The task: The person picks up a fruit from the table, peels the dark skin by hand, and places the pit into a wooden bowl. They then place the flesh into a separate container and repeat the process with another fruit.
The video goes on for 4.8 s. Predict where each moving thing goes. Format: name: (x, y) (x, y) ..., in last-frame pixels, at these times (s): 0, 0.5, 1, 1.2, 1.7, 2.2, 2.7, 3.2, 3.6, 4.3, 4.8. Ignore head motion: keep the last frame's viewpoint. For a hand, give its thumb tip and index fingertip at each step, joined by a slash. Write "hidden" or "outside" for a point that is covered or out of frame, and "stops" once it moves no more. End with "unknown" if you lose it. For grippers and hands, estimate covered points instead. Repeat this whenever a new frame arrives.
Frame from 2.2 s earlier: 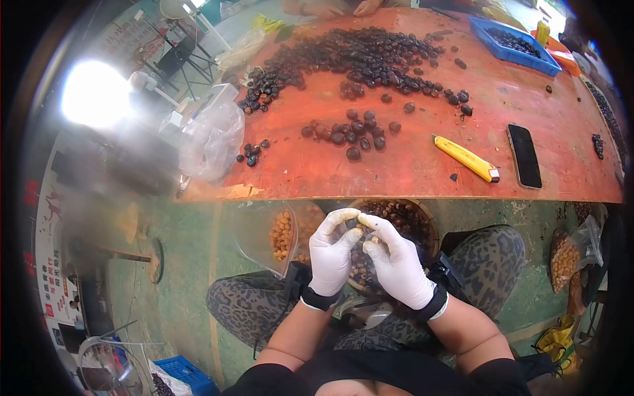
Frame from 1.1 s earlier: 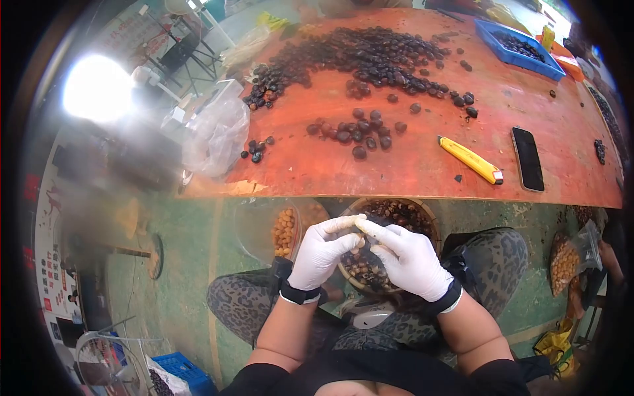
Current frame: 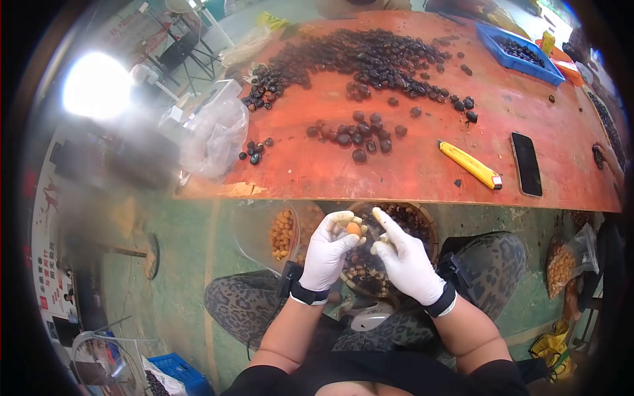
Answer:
dark fruit with orange flesh: (360, 155) (360, 155) (360, 155) (360, 155) (360, 155) (358, 167) (358, 204) (365, 214) (364, 217) (362, 219) (362, 224)
small metal peeling blade: (379, 238) (369, 242) (372, 231) (374, 227) (377, 227) (380, 238) (381, 224) (376, 228) stops
left hand: (356, 234)/(351, 216) (359, 240)/(351, 223) (358, 240)/(354, 221) (340, 231)/(342, 214) (301, 198)/(296, 180) (356, 173)/(351, 153) (347, 212)/(350, 187) (370, 229)/(362, 206) (370, 231)/(359, 211) (364, 228)/(361, 206) (368, 230)/(363, 213)
right hand: (379, 247)/(378, 213) (367, 250)/(364, 217) (373, 239)/(365, 216) (377, 238)/(370, 214) (379, 240)/(372, 215) (380, 250)/(383, 237) (382, 241)/(384, 212) (380, 246)/(378, 209) (380, 239)/(377, 207) (377, 244)/(373, 210) (372, 242)/(371, 213)

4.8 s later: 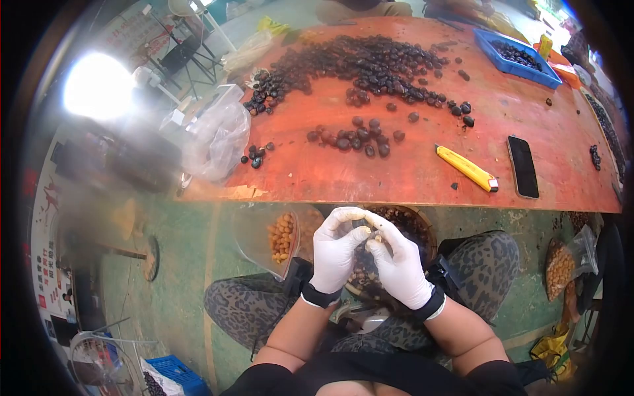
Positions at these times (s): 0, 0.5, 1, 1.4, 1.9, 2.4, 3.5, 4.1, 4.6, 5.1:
dark fruit with orange flesh: (360, 226) (365, 225) (365, 225) (358, 224) (361, 228) (357, 245) (358, 234) (358, 238) (352, 228) (354, 228)
left hand: (366, 232)/(361, 215) (367, 232)/(362, 217) (368, 232)/(362, 213) (357, 231)/(352, 206) (363, 232)/(360, 216) (351, 245)/(361, 234) (359, 240)/(355, 221) (362, 243)/(348, 231) (354, 234)/(353, 215) (356, 235)/(352, 218)
right hand: (370, 243)/(368, 215) (373, 242)/(369, 222) (376, 236)/(371, 218) (377, 243)/(376, 205) (370, 246)/(365, 223) (396, 224)/(392, 200) (368, 249)/(366, 222) (367, 255)/(363, 219) (383, 236)/(382, 219) (372, 249)/(368, 218)

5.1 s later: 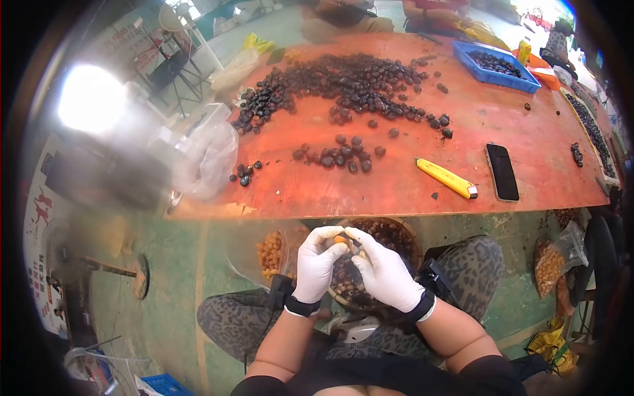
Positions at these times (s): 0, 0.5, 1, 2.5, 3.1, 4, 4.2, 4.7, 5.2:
dark fruit with orange flesh: (298, 154) (298, 154) (298, 154) (298, 154) (297, 155) (341, 237) (340, 236) (344, 231) (341, 238)
small metal peeling blade: (355, 248) (357, 249) (355, 251) (364, 238) (359, 239) (353, 240) (351, 240) (358, 240) (354, 245)
left hand: (343, 246)/(338, 231) (349, 248)/(342, 233) (340, 256)/(339, 239) (260, 246)/(250, 231) (295, 165)/(290, 140) (328, 243)/(327, 227) (332, 242)/(333, 225) (340, 242)/(339, 220) (346, 250)/(335, 226)
right hand: (358, 259)/(353, 230) (356, 259)/(351, 236) (357, 260)/(346, 248) (367, 253)/(367, 221) (367, 250)/(372, 223) (359, 255)/(360, 242) (359, 255)/(358, 237) (361, 252)/(359, 227) (360, 256)/(353, 231)

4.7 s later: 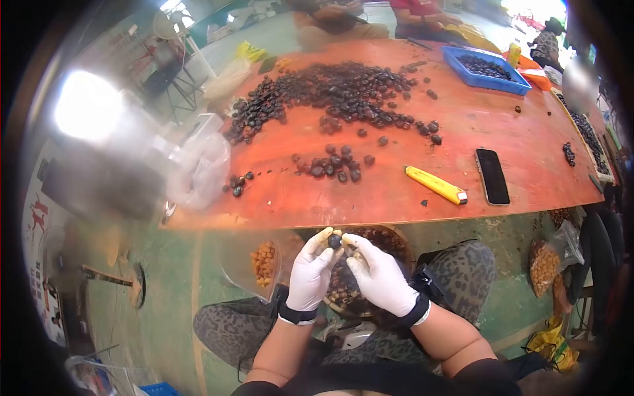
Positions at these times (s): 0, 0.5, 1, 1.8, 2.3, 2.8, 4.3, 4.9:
dark fruit with orange flesh: (334, 241) (331, 248) (326, 248) (321, 247) (312, 240) (343, 223) (356, 210) (351, 213)
yellow utility knife: (436, 185) (436, 185) (436, 185) (436, 185) (436, 185) (431, 183) (390, 229) (386, 227)
small metal peeling blade: (348, 249) (344, 254) (342, 256) (341, 255) hidden hidden hidden (377, 227)
left hand: (331, 251)/(329, 230) (336, 259)/(326, 236) (332, 258)/(322, 237) (329, 257)/(319, 233) (305, 246)/(314, 224) (350, 233)/(343, 212) (359, 220)/(359, 205) (360, 222)/(351, 207)
right hand: (351, 261)/(349, 237) (351, 265)/(343, 241) (348, 266)/(340, 242) (346, 268)/(339, 244) (391, 227)/(393, 206) (428, 189)/(429, 172) (380, 228)/(385, 223) (375, 227)/(381, 223)

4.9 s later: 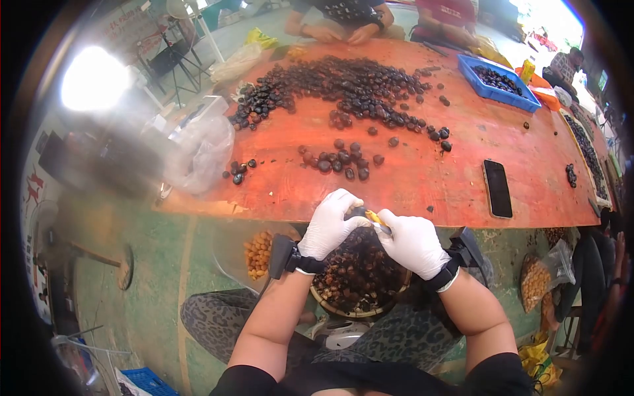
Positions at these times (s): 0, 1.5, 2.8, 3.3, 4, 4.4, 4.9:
dark fruit with orange flesh: (358, 212) (321, 259) (323, 261) (325, 261) (323, 263) (324, 262) (331, 275)
yellow utility knife: (392, 230) (436, 189) stops
small metal peeling blade: (382, 229) (343, 271) (335, 274) stops
left hand: (365, 222)/(357, 206) (321, 269)/(322, 246) (326, 269)/(323, 252) (330, 271)/(328, 249) (328, 270)/(325, 252) (330, 272)/(325, 254) (329, 281)/(333, 266)
right hand: (381, 228)/(388, 225) (344, 277)/(342, 249) (338, 279)/(331, 256) (338, 281)/(336, 252) (336, 284)/(333, 255) (336, 282)/(333, 256) (368, 248)/(365, 234)

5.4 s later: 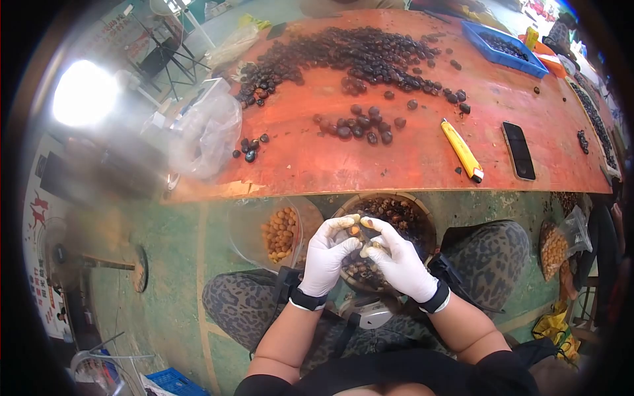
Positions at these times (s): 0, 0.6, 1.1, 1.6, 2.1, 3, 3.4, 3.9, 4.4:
dark fruit with orange flesh: (355, 231) (354, 231) (357, 240) (367, 265) (351, 235) (360, 247) (349, 232) stops
left hand: (358, 240)/(349, 222) (350, 235)/(349, 219) (352, 240)/(353, 224) (368, 273)/(369, 260) (355, 243)/(349, 223) (364, 254)/(367, 239) (353, 237)/(349, 222) (352, 238)/(353, 223) (353, 240)/(345, 225)
right hand: (368, 252)/(367, 223) (366, 253)/(364, 221) (368, 250)/(358, 227) (375, 242)/(360, 219) (366, 257)/(366, 220) (372, 235)/(367, 211) (372, 253)/(365, 218) (383, 231)/(377, 212) (361, 254)/(356, 223)

